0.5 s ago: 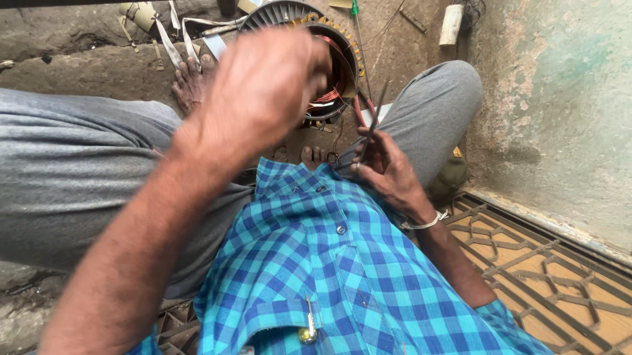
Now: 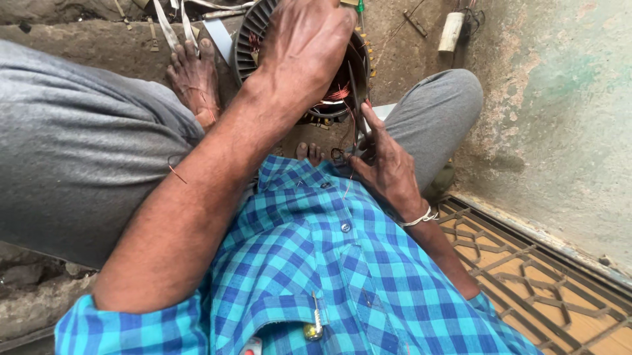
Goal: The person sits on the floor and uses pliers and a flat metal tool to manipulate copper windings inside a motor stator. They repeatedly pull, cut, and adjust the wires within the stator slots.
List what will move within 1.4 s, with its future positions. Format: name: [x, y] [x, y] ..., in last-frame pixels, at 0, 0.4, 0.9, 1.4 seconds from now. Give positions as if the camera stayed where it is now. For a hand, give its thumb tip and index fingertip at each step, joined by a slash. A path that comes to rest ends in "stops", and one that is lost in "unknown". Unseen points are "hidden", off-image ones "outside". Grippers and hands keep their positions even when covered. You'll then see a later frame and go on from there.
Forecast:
dark metal scissors: [358, 116] [367, 116] [374, 96] [378, 90]
left hand: [333, 25]/[334, 27] [322, 22]/[328, 26] [338, 39]/[340, 40] [327, 37]/[333, 43]
right hand: [350, 162]/[366, 105] [372, 155]/[373, 103] [390, 135]/[385, 88] [402, 120]/[393, 84]

